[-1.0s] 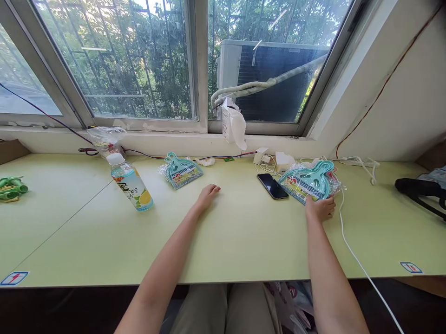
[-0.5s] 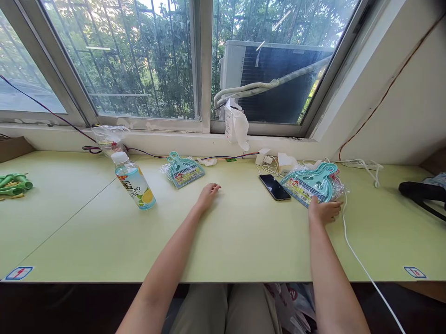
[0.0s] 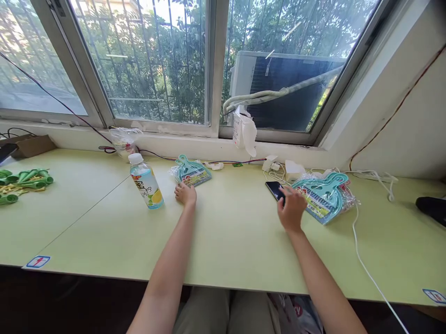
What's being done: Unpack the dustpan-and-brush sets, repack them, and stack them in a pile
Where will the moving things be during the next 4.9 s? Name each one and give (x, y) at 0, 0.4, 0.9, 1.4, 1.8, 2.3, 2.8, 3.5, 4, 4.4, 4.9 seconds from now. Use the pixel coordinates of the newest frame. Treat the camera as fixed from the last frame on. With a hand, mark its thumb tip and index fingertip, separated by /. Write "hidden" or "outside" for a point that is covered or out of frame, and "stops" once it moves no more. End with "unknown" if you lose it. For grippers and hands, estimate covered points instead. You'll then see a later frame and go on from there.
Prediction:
teal dustpan: (191, 171) (192, 171) (198, 173) (217, 185) (239, 200) (240, 193) (245, 191) (240, 188) (234, 183) (240, 187) (242, 184)
small teal hand brush: (191, 170) (192, 170) (197, 172) (216, 183) (239, 197) (240, 190) (244, 188) (239, 185) (232, 180) (238, 183) (240, 180)
colorful paper label card: (197, 177) (198, 178) (204, 179) (218, 191) (238, 207) (241, 202) (245, 202) (243, 197) (237, 191) (243, 195) (246, 192)
clear plastic bag: (192, 173) (193, 173) (199, 175) (217, 187) (239, 202) (240, 195) (245, 194) (241, 191) (235, 185) (240, 189) (242, 186)
left hand: (190, 186)/(185, 182) (189, 187)/(180, 181) (196, 185)/(183, 177) (202, 190)/(200, 183) (225, 195)/(222, 195) (231, 195)/(231, 194) (237, 201)/(236, 190) (232, 194)/(230, 186) (228, 191)/(226, 185) (232, 194)/(228, 184) (235, 193)/(232, 185)
right hand: (283, 200)/(280, 189) (267, 204)/(259, 201) (273, 203)/(266, 202) (273, 203)/(266, 203) (259, 205)/(256, 205) (262, 201)/(259, 192) (251, 207)/(247, 199) (252, 206)/(250, 207) (254, 205)/(250, 194) (250, 208)/(249, 211) (255, 204)/(255, 198)

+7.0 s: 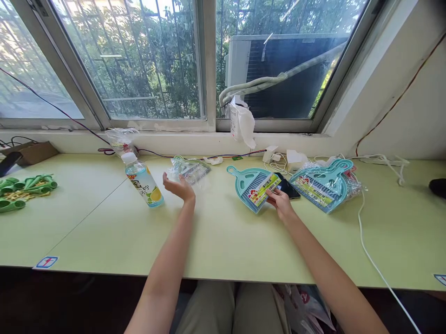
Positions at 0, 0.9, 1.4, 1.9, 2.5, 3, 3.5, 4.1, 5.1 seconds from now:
teal dustpan: (254, 186) (248, 188) (238, 188) (237, 204) (238, 207) (230, 202) (218, 203) stops
small teal hand brush: (251, 183) (244, 185) (236, 187) (236, 202) (237, 203) (245, 203) (251, 203) stops
colorful paper label card: (263, 189) (259, 190) (270, 197) (289, 208) stops
left hand: (179, 175)/(167, 171) (233, 185)/(233, 185) (223, 179)/(225, 187) (232, 186)/(230, 196) (232, 186)/(232, 196) (223, 186)/(221, 193) (214, 188)/(214, 190) (210, 179)/(213, 185) (209, 178)/(213, 184)
right hand: (265, 190)/(266, 188) (260, 191)/(258, 189) (273, 195)/(274, 187) (240, 189)/(242, 192) (236, 193)/(239, 196) unknown

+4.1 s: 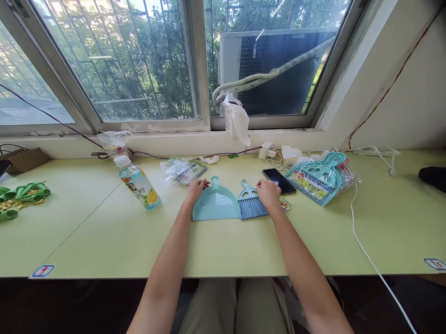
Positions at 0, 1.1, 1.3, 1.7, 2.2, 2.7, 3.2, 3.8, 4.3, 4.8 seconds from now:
teal dustpan: (216, 203) (216, 203) (216, 203) (215, 200) (214, 196) (221, 197) (232, 206) stops
small teal hand brush: (250, 199) (250, 199) (250, 199) (250, 201) (251, 200) (239, 207) (234, 203) stops
left hand: (207, 178)/(210, 184) (206, 178)/(210, 183) (210, 183)/(211, 185) (209, 185)/(209, 186) (206, 181)/(207, 183) (212, 182)/(212, 186) (230, 191)/(230, 192) (232, 190)/(230, 194) (234, 192)/(234, 196) (234, 194)/(233, 197)
right hand: (260, 185)/(259, 187) (259, 183)/(258, 185) (255, 188)/(255, 189) (253, 190)/(251, 190) (249, 186)/(249, 184) (241, 193)/(240, 190) (237, 189)/(234, 186) (234, 192)/(232, 192) stops

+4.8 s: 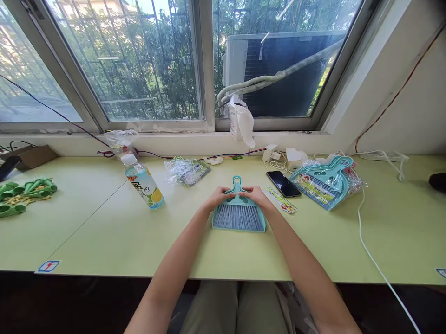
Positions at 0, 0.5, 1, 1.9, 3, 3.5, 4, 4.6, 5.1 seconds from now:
teal dustpan: (238, 210) (235, 200) (228, 193) (234, 191) (232, 184) (239, 183) (235, 186) (236, 189) (236, 182)
small teal hand brush: (238, 206) (235, 199) (227, 191) (232, 188) (230, 181) (237, 180) (232, 184) (233, 188) (233, 179)
colorful paper label card: (282, 201) (282, 199) (268, 205) (239, 198) (237, 190) (244, 187) (241, 190) (242, 191) (242, 186)
clear plastic bag: (181, 170) (181, 170) (181, 170) (181, 170) (181, 170) (182, 171) (193, 174) (194, 174) (217, 165)
left hand: (238, 195)/(237, 199) (231, 193)/(229, 195) (221, 182)/(220, 185) (233, 197)/(226, 186) (229, 188)/(221, 179) (201, 181)/(198, 171) (212, 184)/(211, 179) (203, 183)/(207, 181) (219, 179)/(217, 173)
right hand: (237, 194)/(237, 191) (270, 190)/(266, 186) (266, 193)/(268, 191) (244, 187)/(247, 188) (238, 189)/(242, 186) (245, 188)/(249, 184) (242, 190)/(245, 185) (243, 192)/(246, 187) (242, 186)/(246, 182)

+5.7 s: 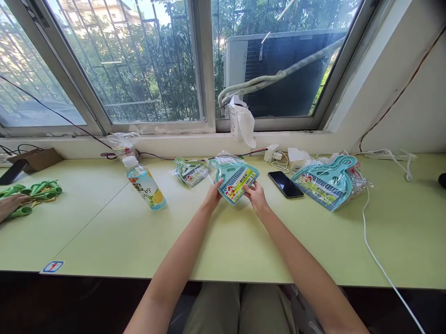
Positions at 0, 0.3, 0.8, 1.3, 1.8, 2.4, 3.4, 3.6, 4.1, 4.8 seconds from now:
teal dustpan: (236, 179) (239, 177) (242, 176) (243, 175) (240, 176) (242, 175) (241, 176) (241, 176) (225, 172) (230, 181)
small teal hand brush: (233, 175) (237, 173) (240, 172) (241, 171) (238, 172) (240, 172) (239, 172) (239, 172) (223, 170) (229, 178)
colorful paper label card: (240, 184) (244, 183) (246, 182) (248, 181) (245, 182) (247, 182) (247, 183) (247, 183) (230, 177) (232, 187)
clear plastic bag: (224, 169) (233, 172) (238, 173) (241, 174) (239, 176) (242, 176) (242, 178) (242, 178) (226, 173) (231, 183)
left hand: (224, 179)/(226, 178) (232, 185)/(235, 184) (228, 181)/(234, 181) (236, 188)/(244, 185) (237, 186)/(236, 182) (240, 189)/(241, 185) (238, 190)/(238, 185) (238, 190)/(237, 185) (220, 183)/(221, 179) (220, 188)/(222, 186)
right hand: (242, 185)/(246, 181) (246, 183)/(250, 179) (247, 183)/(253, 179) (250, 181)/(254, 177) (247, 182)/(251, 178) (249, 182)/(253, 177) (249, 183)/(252, 179) (249, 182)/(252, 180) (260, 177)/(258, 173) (252, 182)/(254, 183)

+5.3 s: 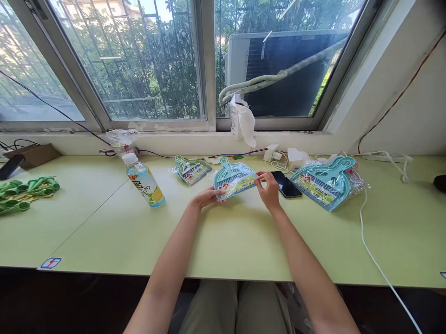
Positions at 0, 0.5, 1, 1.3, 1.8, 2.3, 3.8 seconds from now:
left hand: (227, 193)/(226, 190) (226, 195)/(225, 190) (225, 197)/(226, 188) (224, 182)/(228, 183) (228, 181)/(226, 179) (225, 180)/(223, 178) (226, 186)/(224, 184)
right hand: (256, 179)/(257, 182) (257, 180)/(256, 183) (253, 179)/(254, 170) (254, 180)/(252, 175) (254, 179)/(252, 172) (249, 181)/(250, 175) (248, 185)/(247, 186)

